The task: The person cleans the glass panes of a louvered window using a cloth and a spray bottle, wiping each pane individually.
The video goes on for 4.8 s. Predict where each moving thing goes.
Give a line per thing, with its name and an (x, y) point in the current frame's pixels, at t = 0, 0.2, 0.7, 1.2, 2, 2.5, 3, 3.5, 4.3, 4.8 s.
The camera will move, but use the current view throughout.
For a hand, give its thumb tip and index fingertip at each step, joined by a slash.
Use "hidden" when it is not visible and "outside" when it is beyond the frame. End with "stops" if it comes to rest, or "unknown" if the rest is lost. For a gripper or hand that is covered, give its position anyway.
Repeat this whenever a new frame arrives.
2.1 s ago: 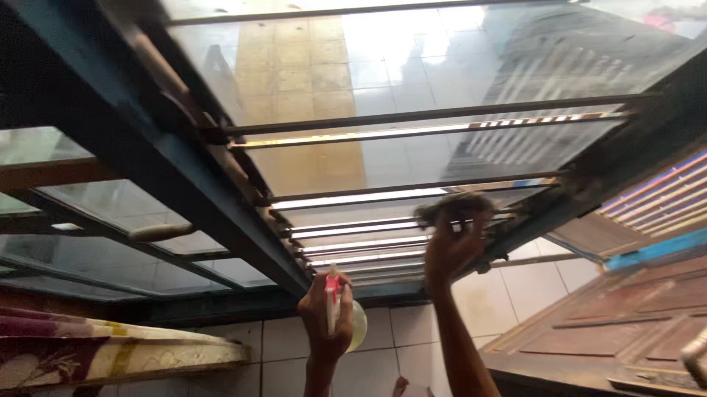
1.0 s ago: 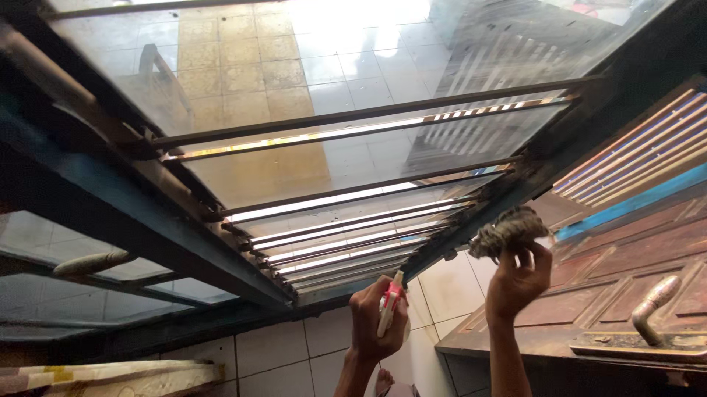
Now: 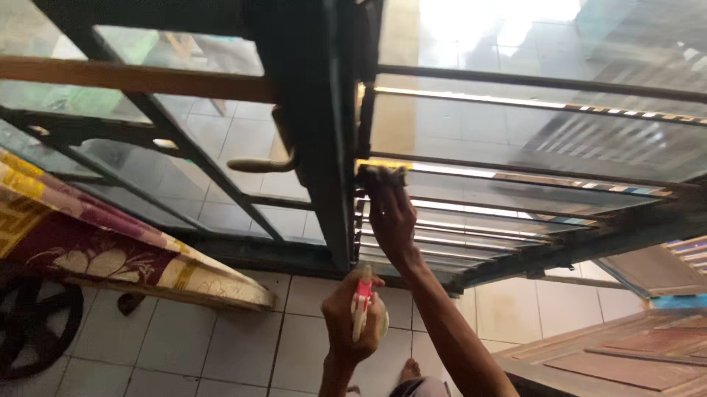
spray bottle with pink and white trigger: (368, 309) (374, 310) (384, 312) (367, 306) (391, 298) (375, 305) (385, 310) (360, 321) (340, 326) (351, 334)
gray cleaning cloth: (382, 179) (403, 188) (586, 219) (360, 182) (569, 207) (347, 190) (568, 234) (510, 237) (490, 227) (458, 296)
left hand: (369, 295)/(374, 277) (376, 295)/(381, 280) (387, 301)/(392, 285) (367, 295)/(373, 279) (391, 285)/(397, 273) (373, 290)/(380, 276) (381, 290)/(388, 277) (358, 305)/(363, 290) (340, 312)/(345, 297) (352, 319)/(359, 304)
right hand: (372, 186)/(371, 173) (402, 202)/(404, 190) (577, 229)/(610, 217) (355, 194)/(357, 181) (557, 209)/(579, 201) (354, 216)/(355, 202) (567, 233)/(588, 232) (493, 233)/(502, 229) (497, 231)/(504, 222) (476, 312)/(475, 292)

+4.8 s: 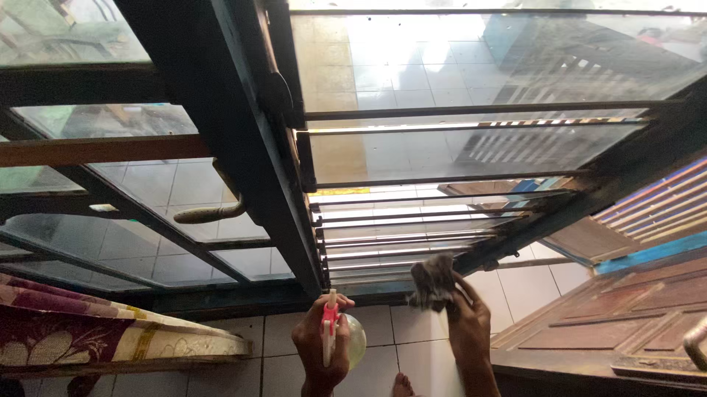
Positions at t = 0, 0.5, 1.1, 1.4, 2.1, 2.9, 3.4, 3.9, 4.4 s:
spray bottle with pink and white trigger: (340, 332) (353, 335) (362, 325) (365, 299) (356, 297) (389, 304) (337, 294) (319, 291) (342, 280)
gray cleaning cloth: (433, 283) (456, 288) (487, 284) (500, 267) (485, 242) (497, 222) (422, 202) (337, 203) (478, 198)
left hand: (339, 318)/(344, 301) (350, 319)/(355, 305) (362, 305)/(368, 296) (367, 278)/(372, 272) (364, 294)/(367, 284) (394, 290)/(396, 282) (335, 275)/(337, 263) (315, 270)/(319, 260) (341, 260)/(347, 254)
right hand: (451, 294)/(448, 276) (462, 306)/(464, 285) (502, 291)/(499, 276) (510, 276)/(517, 265) (492, 254)/(499, 252) (500, 233)/(510, 224) (421, 207)/(431, 199) (341, 213)/(342, 202) (474, 204)/(485, 200)

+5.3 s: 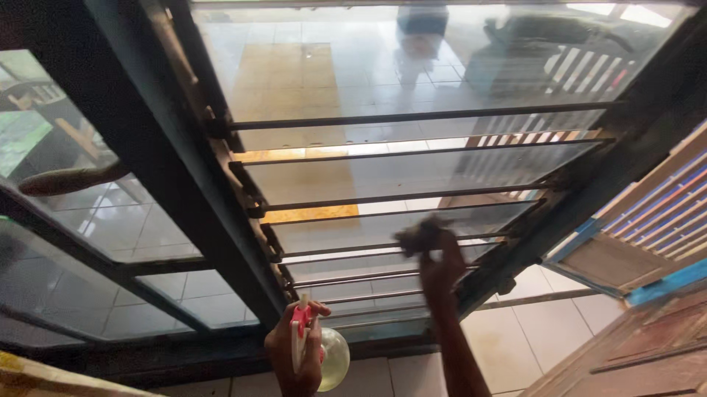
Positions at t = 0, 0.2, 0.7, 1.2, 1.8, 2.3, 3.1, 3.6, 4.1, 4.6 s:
spray bottle with pink and white trigger: (318, 347) (329, 341) (324, 353) (305, 346) (328, 346) (328, 343) (315, 343) (311, 350) (353, 341) (406, 350)
gray cleaning cloth: (422, 237) (506, 229) (349, 243) (444, 222) (497, 259) (380, 260) (493, 235) (324, 253) (402, 306) (473, 319)
left hand: (310, 320)/(316, 305) (323, 316)/(331, 305) (320, 321)/(326, 311) (297, 324)/(300, 309) (320, 323)/(328, 309) (324, 324)/(327, 309) (309, 322)/(315, 308) (307, 331)/(312, 318) (350, 317)/(358, 307) (412, 329)/(412, 331)
right hand: (427, 242)/(433, 229) (505, 233)/(517, 226) (342, 251)/(343, 240) (435, 229)/(453, 215) (489, 261)/(505, 260) (359, 270)/(371, 256) (482, 241)/(491, 236) (303, 265)/(305, 258) (413, 310)/(411, 299) (487, 329)/(487, 317)

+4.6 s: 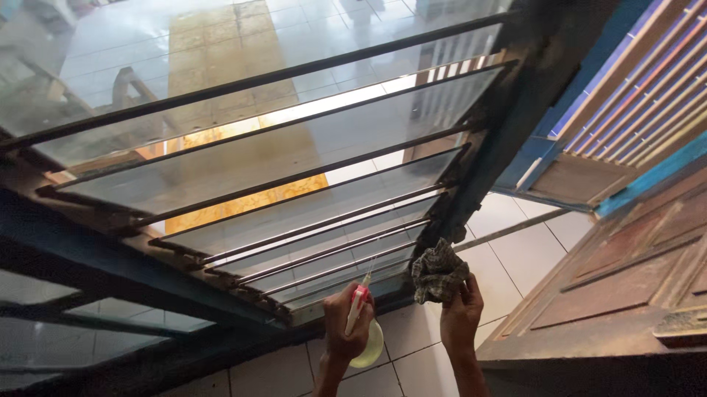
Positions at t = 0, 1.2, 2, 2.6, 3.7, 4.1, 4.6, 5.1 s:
spray bottle with pink and white trigger: (362, 325) (246, 374) (280, 355) (258, 358) (253, 352) (265, 346) (305, 335) (256, 350)
gray cleaning cloth: (439, 273) (261, 262) (374, 225) (292, 253) (246, 244) (359, 224) (441, 199) (250, 253)
left hand: (367, 303)/(367, 305) (237, 354)/(243, 342) (276, 331)/(282, 319) (252, 337)/(257, 322) (250, 342)/(253, 325) (261, 332)/(266, 317) (301, 314)/(307, 301) (256, 340)/(259, 326)
right hand: (453, 281)/(452, 269) (257, 264)/(254, 255) (373, 227)/(382, 212) (288, 252)/(289, 244) (245, 251)/(240, 246) (356, 219)/(358, 216) (431, 205)/(445, 196) (250, 261)/(250, 257)

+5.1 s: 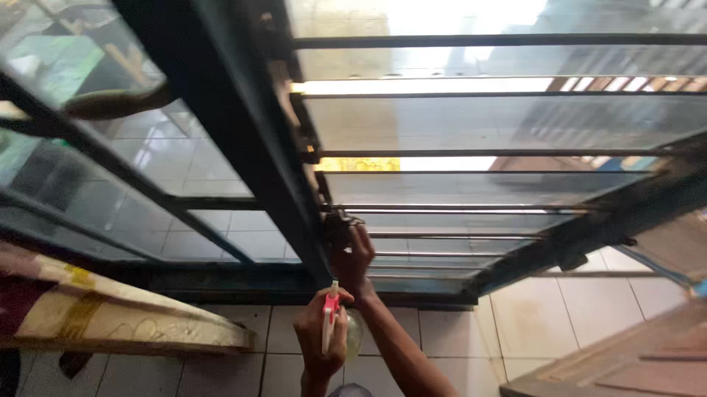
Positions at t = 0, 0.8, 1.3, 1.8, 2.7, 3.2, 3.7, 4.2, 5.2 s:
spray bottle with pink and white trigger: (338, 323) (345, 329) (359, 323) (355, 319) (351, 316) (348, 319) (326, 323) (346, 320) (356, 296)
gray cleaning cloth: (339, 227) (353, 247) (455, 248) (496, 237) (480, 258) (439, 237) (384, 241) (492, 229) (375, 223)
left hand: (339, 313)/(346, 301) (342, 312)/(350, 300) (357, 307)/(365, 293) (353, 303)/(362, 292) (349, 298)/(357, 284) (346, 301)/(354, 287) (321, 302)/(330, 291) (343, 300)/(350, 288) (355, 278)/(359, 262)
right hand: (337, 234)/(338, 231) (349, 244)/(353, 238) (467, 251)/(471, 241) (496, 243)/(498, 232) (490, 267)/(491, 255) (426, 243)/(435, 234) (390, 243)/(392, 242) (492, 224)/(496, 225) (415, 227)/(404, 214)

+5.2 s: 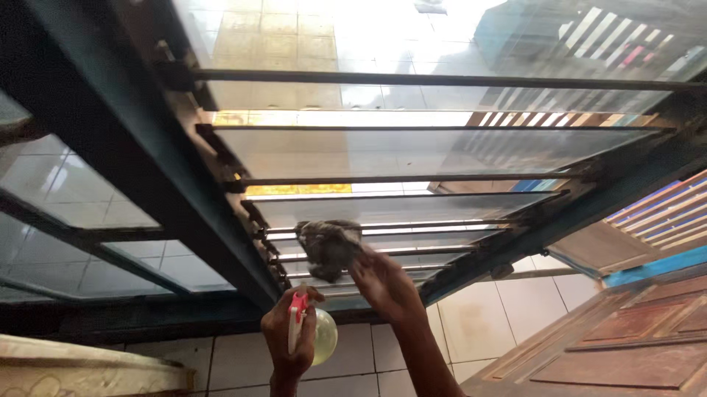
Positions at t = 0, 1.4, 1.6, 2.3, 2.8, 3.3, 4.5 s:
spray bottle with pink and white trigger: (310, 326) (337, 326) (341, 325) (337, 342) (329, 340) (316, 341) (390, 373)
gray cleaning cloth: (328, 247) (389, 316) (389, 315) (388, 317) (372, 324) (389, 311) (463, 324)
left hand: (309, 306)/(313, 290) (364, 325)/(358, 300) (368, 325)/(363, 305) (356, 320)/(355, 313) (344, 316)/(346, 307) (327, 306)/(327, 306) (416, 360)/(399, 367)
right hand: (368, 250)/(357, 236) (409, 294)/(384, 285) (413, 304)/(381, 275) (405, 302)/(410, 268) (371, 340)/(365, 309) (414, 295)/(411, 289) (492, 327)/(488, 325)

